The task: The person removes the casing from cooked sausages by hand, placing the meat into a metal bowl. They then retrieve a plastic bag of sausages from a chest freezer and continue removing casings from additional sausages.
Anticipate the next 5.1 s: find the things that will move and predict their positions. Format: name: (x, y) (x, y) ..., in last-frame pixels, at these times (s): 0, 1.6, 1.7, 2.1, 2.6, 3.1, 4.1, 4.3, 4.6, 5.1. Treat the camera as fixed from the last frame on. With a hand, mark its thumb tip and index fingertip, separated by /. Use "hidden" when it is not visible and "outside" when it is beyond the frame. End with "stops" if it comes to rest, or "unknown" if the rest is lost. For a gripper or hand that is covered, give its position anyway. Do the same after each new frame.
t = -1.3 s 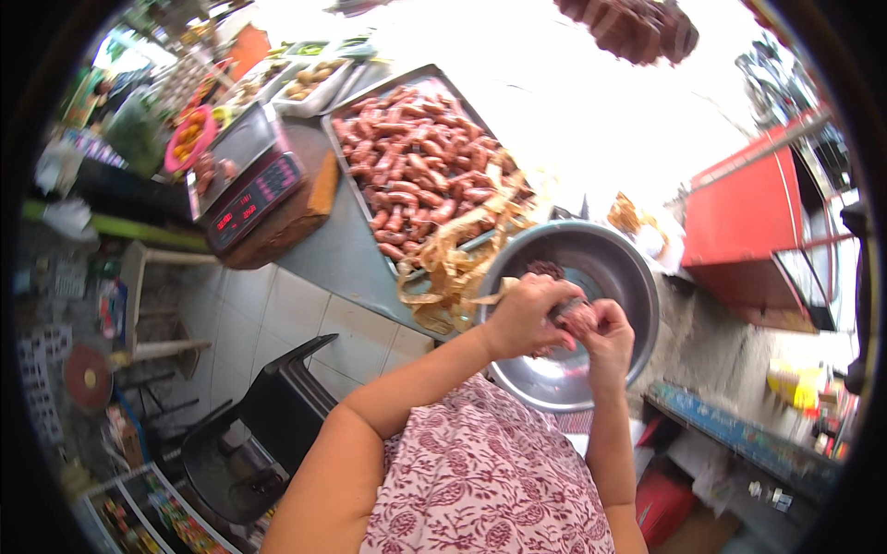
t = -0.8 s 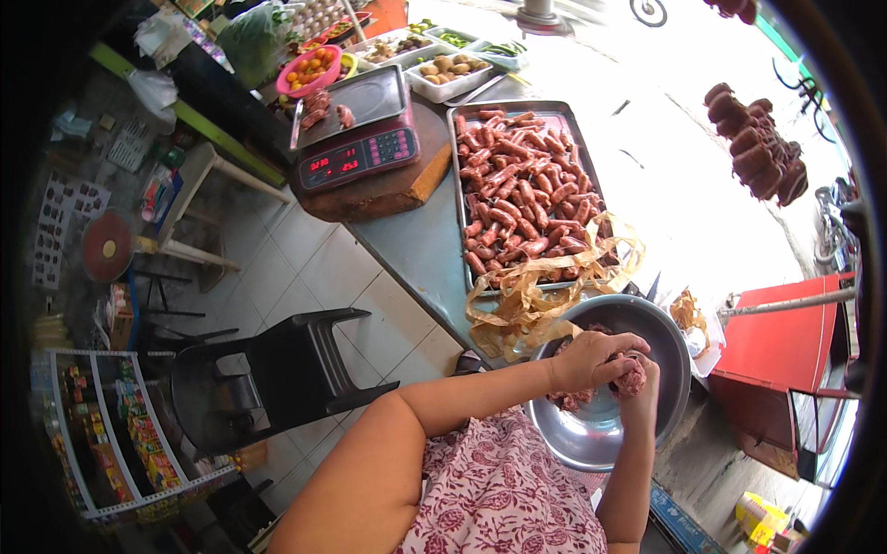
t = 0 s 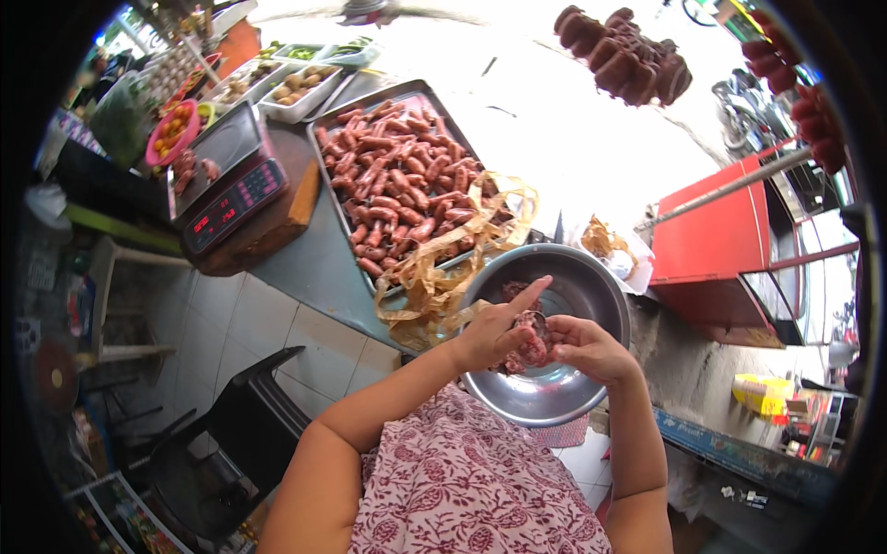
small metal funnel: (531, 332) (540, 343) (539, 344) (542, 339) (542, 343) (534, 335) (527, 337) (529, 339) (523, 344) (504, 344)
long dried sausage casing: (441, 277) (440, 286) (439, 286) (440, 282) (442, 281) (449, 278) (449, 272) (452, 273) (456, 270) (471, 260)
left hand: (538, 332)/(543, 270) (547, 334)/(547, 281) (548, 336)/(546, 283) (552, 339)/(542, 280) (556, 346)/(545, 285) (552, 339)/(542, 284) (540, 335)/(530, 287) (541, 336)/(535, 286) (531, 338)/(530, 296) (511, 324)/(499, 304)
right hand: (549, 345)/(545, 341) (541, 338)/(534, 341) (538, 338)/(532, 341) (542, 341)/(538, 345) (538, 339)/(539, 343) (528, 335)/(528, 332) (523, 344)/(525, 341) (523, 341)/(526, 345) (520, 352)/(521, 347) (626, 289)/(630, 286)

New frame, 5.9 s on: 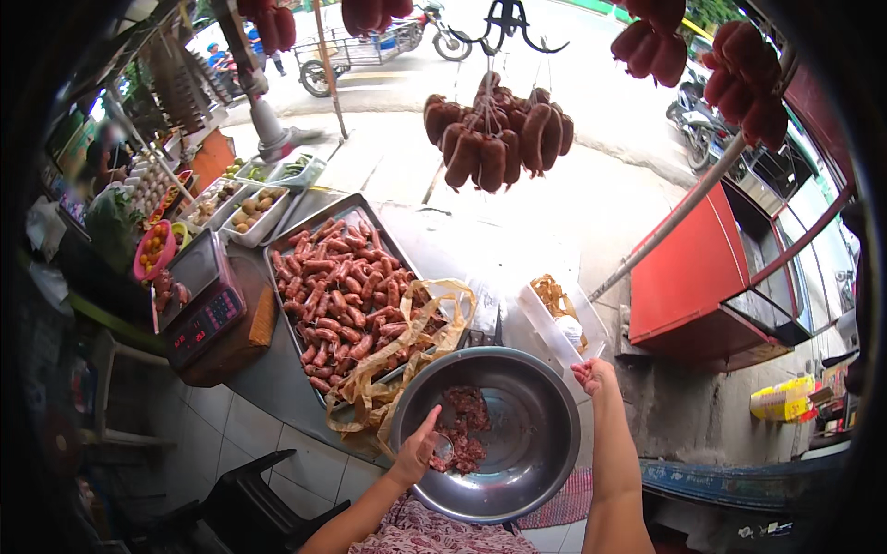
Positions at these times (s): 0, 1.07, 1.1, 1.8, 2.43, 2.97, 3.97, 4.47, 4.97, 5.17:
small metal funnel: (439, 449) (386, 418) (378, 414) (417, 424) (450, 418) (480, 439) (485, 440) stops
white plastic tub with casings and twine: (563, 320) (543, 314) stops
long dried sausage casing: (383, 377) (385, 370) (393, 365) (381, 379) (357, 392) stops
handful of ground meat: hidden (461, 450) (458, 449) (488, 451) (456, 413) (486, 432) (491, 435) stops
left hand: (432, 438)/(437, 410) (363, 397)/(398, 381) (345, 389)/(387, 375) (407, 398)/(418, 388) (449, 420)/(451, 367) (480, 439)/(483, 388) (494, 442)/(493, 390) (487, 446)/(490, 392) (497, 449)/(495, 391) (498, 442)/(493, 389)
right hand: (586, 360)/(579, 362) (468, 463)/(471, 444) (470, 461)/(470, 443) (480, 452)/(485, 447) (468, 442)/(478, 398) (475, 440)/(475, 440) (476, 437)/(480, 441) (478, 437)/(480, 443) (488, 431)/(485, 443) (487, 436)/(485, 439)

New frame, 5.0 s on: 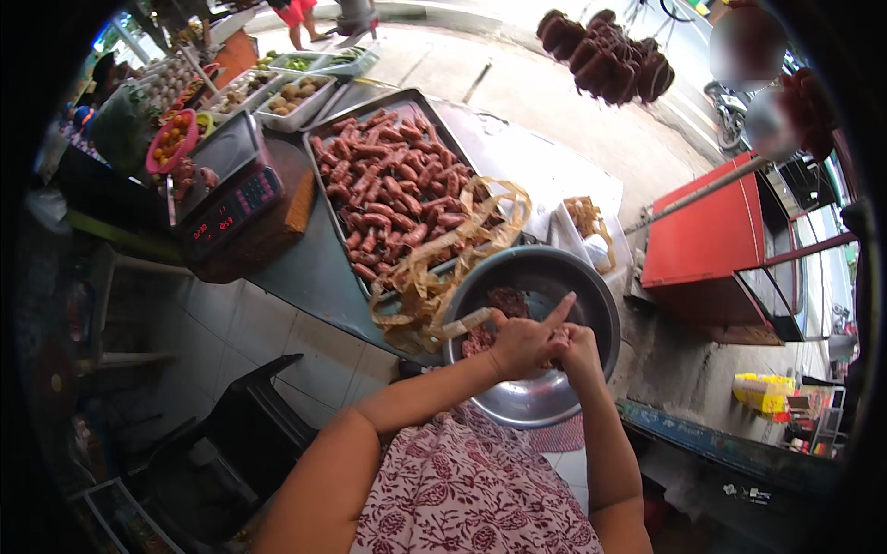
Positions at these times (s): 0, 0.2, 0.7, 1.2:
small metal funnel: (556, 346) (556, 343) (573, 352) (580, 352)
handful of ground meat: (560, 338) (560, 339) (577, 344) (584, 342)
left hand: (570, 348)/(564, 293) (569, 341)/(565, 290) (588, 349)/(575, 300) (596, 356)/(578, 304)
right hand: (551, 333)/(548, 345) (552, 337)/(549, 340) (565, 353)/(566, 351) (568, 350)/(569, 350)

